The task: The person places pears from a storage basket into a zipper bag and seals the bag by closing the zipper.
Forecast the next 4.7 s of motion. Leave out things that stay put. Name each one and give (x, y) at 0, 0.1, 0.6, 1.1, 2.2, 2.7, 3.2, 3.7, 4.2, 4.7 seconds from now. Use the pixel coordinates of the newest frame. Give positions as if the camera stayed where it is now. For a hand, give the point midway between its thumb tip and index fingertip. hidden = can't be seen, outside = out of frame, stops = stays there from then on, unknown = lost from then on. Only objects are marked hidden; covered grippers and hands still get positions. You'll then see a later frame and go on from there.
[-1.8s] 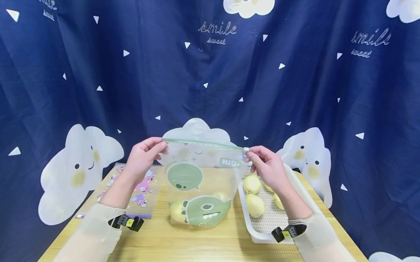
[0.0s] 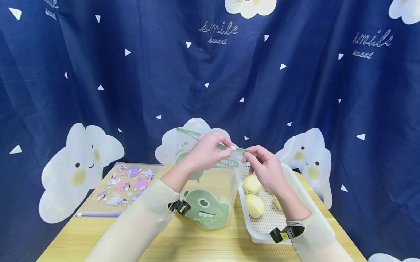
green dinosaur zipper bag with pears: (207, 183) (207, 183) (206, 185) (203, 183) (200, 182) (203, 180) (204, 188) (204, 165) stops
left hand: (230, 150) (224, 149) (193, 145) (171, 144) (172, 174) (171, 173) (174, 173) (176, 151) (177, 153) (174, 151)
right hand: (243, 156) (245, 156) (248, 156) (250, 155) (231, 180) (236, 172) (236, 175) (232, 155) (231, 157) (234, 158)

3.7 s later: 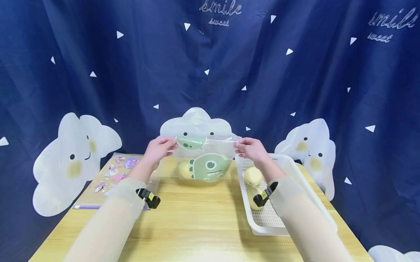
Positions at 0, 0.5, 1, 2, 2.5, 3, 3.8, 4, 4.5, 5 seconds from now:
purple cartoon zipper bag: (117, 178) (117, 178) (117, 178) (117, 178) hidden hidden (167, 207) (181, 205) (202, 200) (207, 189)
left hand: (175, 142) (176, 144) (173, 142) (135, 186) unknown
right hand: (233, 146) (232, 149) (235, 149) (253, 175) (251, 185) (252, 184) (239, 184) (228, 186) (217, 185) (238, 168)

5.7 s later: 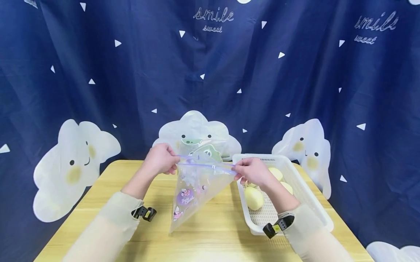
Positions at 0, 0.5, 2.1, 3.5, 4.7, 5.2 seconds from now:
yellow pear: (287, 189) (287, 189) (282, 192) (266, 167) (227, 147) (220, 152)
left hand: (176, 160) (182, 160) (191, 159) (191, 159) (194, 157) (201, 154)
right hand: (231, 170) (234, 167) (276, 184) (264, 161) (228, 139) (217, 145)

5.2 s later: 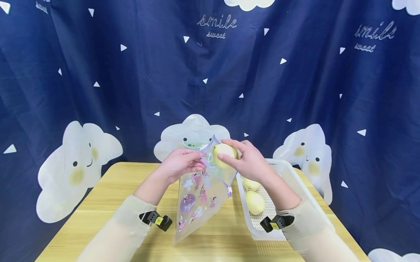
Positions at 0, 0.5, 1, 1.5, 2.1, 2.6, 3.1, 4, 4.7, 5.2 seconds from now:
yellow pear: (224, 155) (192, 192) (190, 199) (187, 200) (186, 200) (187, 200) (186, 200) (186, 201) (186, 202) (183, 209)
yellow pear: (255, 203) (255, 203) (255, 203) (255, 203) (255, 203) (255, 203) (257, 182) (237, 152) (209, 159) (200, 196)
left hand: (204, 156) (199, 150) (191, 152) (185, 153) (185, 153) (186, 154) (186, 154) (186, 154) (189, 153) (191, 152)
right hand: (220, 149) (234, 141) (257, 146) (255, 164) (250, 194) (252, 199) (257, 180) (237, 149) (211, 156) (239, 146)

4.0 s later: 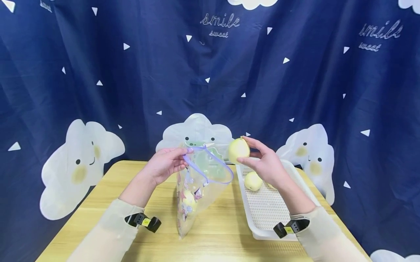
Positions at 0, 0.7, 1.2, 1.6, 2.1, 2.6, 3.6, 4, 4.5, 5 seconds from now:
yellow pear: (188, 199) (188, 201) (185, 207) stops
yellow pear: (239, 151) (211, 158) (202, 195) (202, 195) (201, 196) (202, 194) (201, 195) stops
yellow pear: (271, 184) (271, 184) (271, 184) (271, 184) (271, 184) (273, 180) (273, 170) (272, 159) (259, 152) (243, 151)
right hand: (239, 148) (212, 155) (241, 146) (259, 147) (267, 157) (272, 172) (275, 169) (273, 158) (258, 153) (239, 151)

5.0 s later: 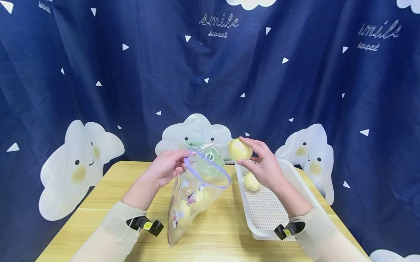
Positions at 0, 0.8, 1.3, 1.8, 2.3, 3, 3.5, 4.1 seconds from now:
yellow pear: (240, 151) (214, 160) (199, 184) stops
yellow pear: (252, 182) (252, 182) (252, 182) (252, 182) (252, 182) (252, 181) (259, 164) (248, 153)
right hand: (238, 151) (213, 159) (235, 148) (251, 151) (251, 168) (251, 179) (257, 164) (247, 156)

